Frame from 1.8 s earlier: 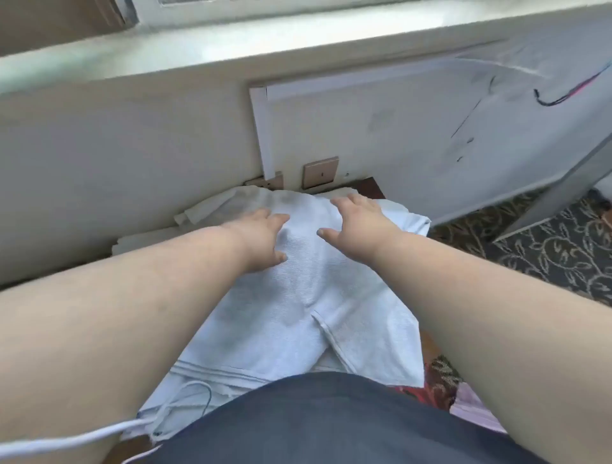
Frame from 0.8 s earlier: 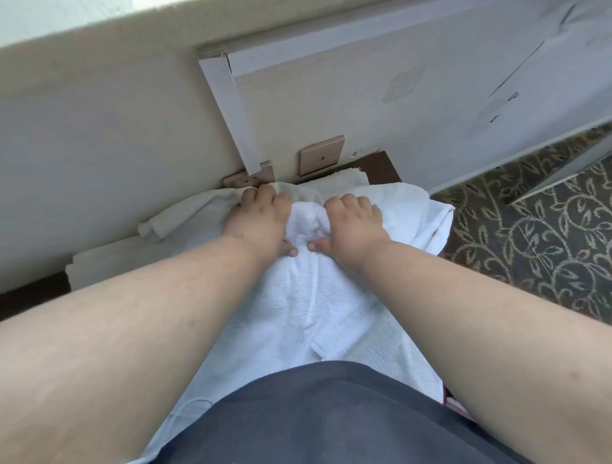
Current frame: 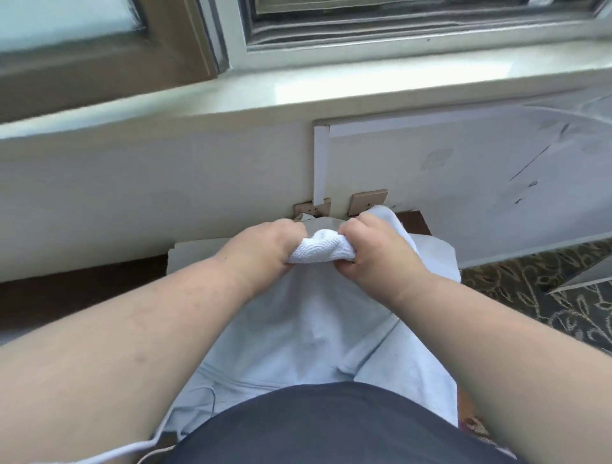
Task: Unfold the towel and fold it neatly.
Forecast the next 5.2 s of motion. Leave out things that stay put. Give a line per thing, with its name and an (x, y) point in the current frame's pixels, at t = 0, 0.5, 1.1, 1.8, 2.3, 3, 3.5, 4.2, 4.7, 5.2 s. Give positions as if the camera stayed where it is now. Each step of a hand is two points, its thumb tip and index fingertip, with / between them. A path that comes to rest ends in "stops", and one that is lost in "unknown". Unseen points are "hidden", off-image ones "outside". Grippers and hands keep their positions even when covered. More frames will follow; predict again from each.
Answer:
white embossed hotel towel: (311, 306) (151, 366) outside outside outside outside outside outside outside outside
left hand: (291, 252)/(288, 252) (76, 304)/(58, 307) outside outside outside outside outside outside outside outside
right hand: (338, 255)/(343, 245) (155, 286)/(155, 272) outside outside outside outside outside outside outside/(6, 432) outside

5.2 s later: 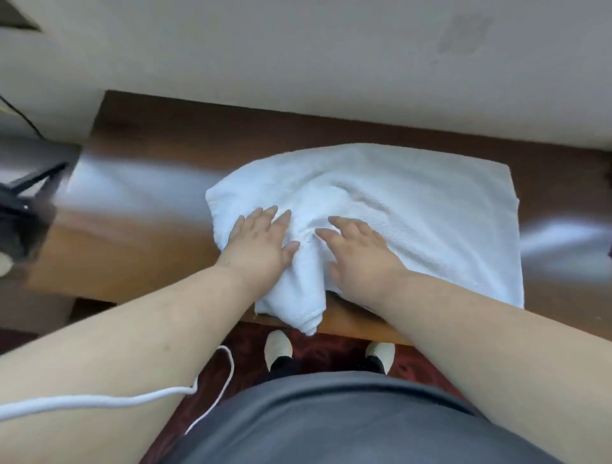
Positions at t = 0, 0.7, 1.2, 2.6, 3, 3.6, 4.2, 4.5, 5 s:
white embossed hotel towel: (368, 225) (324, 256) (319, 233) (301, 223) (300, 218) (304, 217) (303, 218) (296, 215) (290, 217)
left hand: (293, 241)/(285, 210) (217, 213)/(217, 216) (233, 222)/(223, 208) (178, 159)/(184, 151) (195, 138)/(197, 154) (191, 123)/(192, 116) (196, 126)/(195, 117) (198, 127)/(200, 115) (196, 193)/(190, 195)
right hand: (331, 261)/(319, 226) (234, 189)/(226, 180) (246, 183)/(238, 173) (204, 138)/(196, 127) (202, 151)/(198, 148) (194, 155)/(188, 153) (206, 133)/(204, 132) (183, 140)/(185, 143) (192, 148)/(179, 143)

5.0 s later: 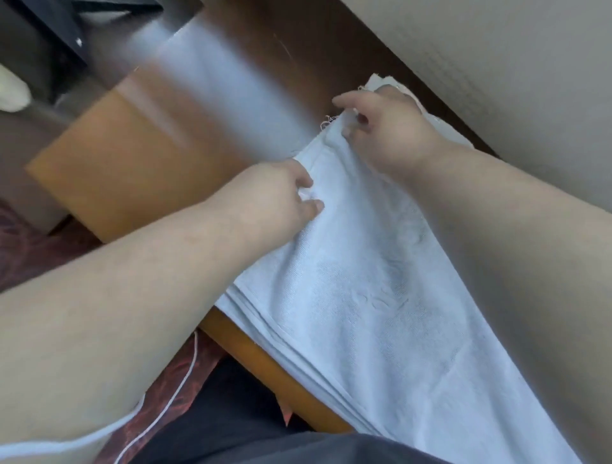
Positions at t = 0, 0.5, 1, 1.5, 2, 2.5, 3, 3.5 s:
white embossed hotel towel: (426, 320) (421, 331) (419, 350) (431, 312) (434, 335) (451, 342) (462, 368) (455, 335)
left hand: (323, 197)/(310, 187) (283, 192)/(264, 186) (224, 254)/(211, 242) (208, 267)/(199, 232) (242, 295)/(311, 270) (364, 436)/(393, 396) (352, 409)/(365, 409) (432, 386)/(459, 339)
right hand: (351, 121)/(336, 99) (315, 167)/(342, 122) (284, 177)/(318, 122) (240, 269)/(280, 208) (403, 378)/(419, 336) outside outside (468, 441)/(515, 414)

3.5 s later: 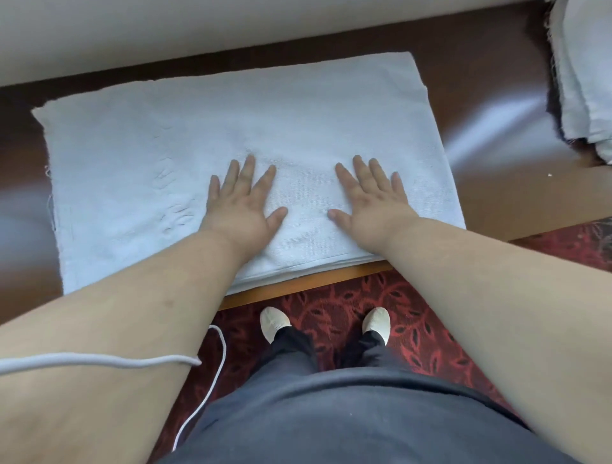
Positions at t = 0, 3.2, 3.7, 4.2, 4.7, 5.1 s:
white embossed hotel towel: (253, 167) (335, 147) (129, 152) (149, 187) (171, 191) (203, 174)
left hand: (280, 206)/(268, 167) outside unknown
right hand: (332, 207)/(341, 165) (375, 201)/(423, 198) (115, 305)/(123, 281) (43, 311)/(72, 293) (194, 158)/(187, 130) (235, 202)/(253, 157)

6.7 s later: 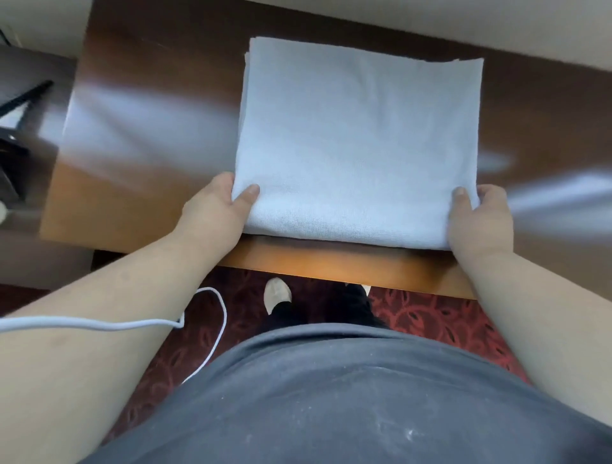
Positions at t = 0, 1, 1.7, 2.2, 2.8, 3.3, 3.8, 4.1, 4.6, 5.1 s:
white embossed hotel towel: (359, 148) (358, 154) (347, 150) (359, 144) (345, 145) (350, 138) (350, 138) (350, 138) (354, 146) (364, 178)
left hand: (251, 182)/(241, 194) (314, 54)/(293, 23) (288, 49)/(261, 55) (259, 38)/(243, 42) (246, 102)/(214, 84) (324, 183)/(331, 132) (330, 106)/(322, 59) (331, 142)/(325, 99) (302, 236)/(297, 178) (251, 241)/(279, 206)
right hand: (462, 189)/(471, 190) (466, 76)/(484, 71) (464, 55)/(461, 54) (457, 117)/(475, 114) (458, 182)/(468, 184) (410, 179)/(425, 155) (392, 110)/(430, 80) (385, 142)/(412, 105) (395, 250)/(432, 197) (417, 274)/(441, 231)

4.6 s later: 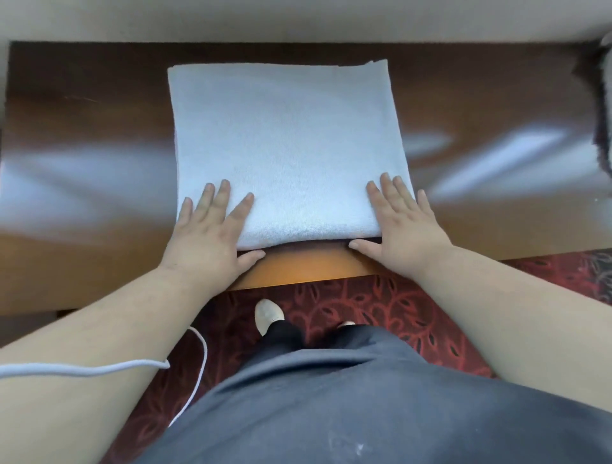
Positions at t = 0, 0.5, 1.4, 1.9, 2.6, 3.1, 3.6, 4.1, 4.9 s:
white embossed hotel towel: (289, 151) (304, 178) (328, 199) (309, 129) (303, 120) stops
left hand: (261, 247)/(244, 192) (213, 263)/(232, 222) (217, 264)/(218, 244) (176, 88)/(150, 64) (232, 59)/(220, 22) (326, 115)/(327, 94) (299, 116)/(286, 79) (263, 112)/(254, 77) (224, 107)/(190, 70)
right hand: (352, 239)/(374, 182) (379, 257)/(390, 211) (432, 239)/(436, 208) (432, 86)/(453, 68) (406, 85)/(422, 76) (332, 106)/(326, 81) (342, 113)/(365, 83) (366, 110)/(384, 84) (398, 98)/(423, 76)

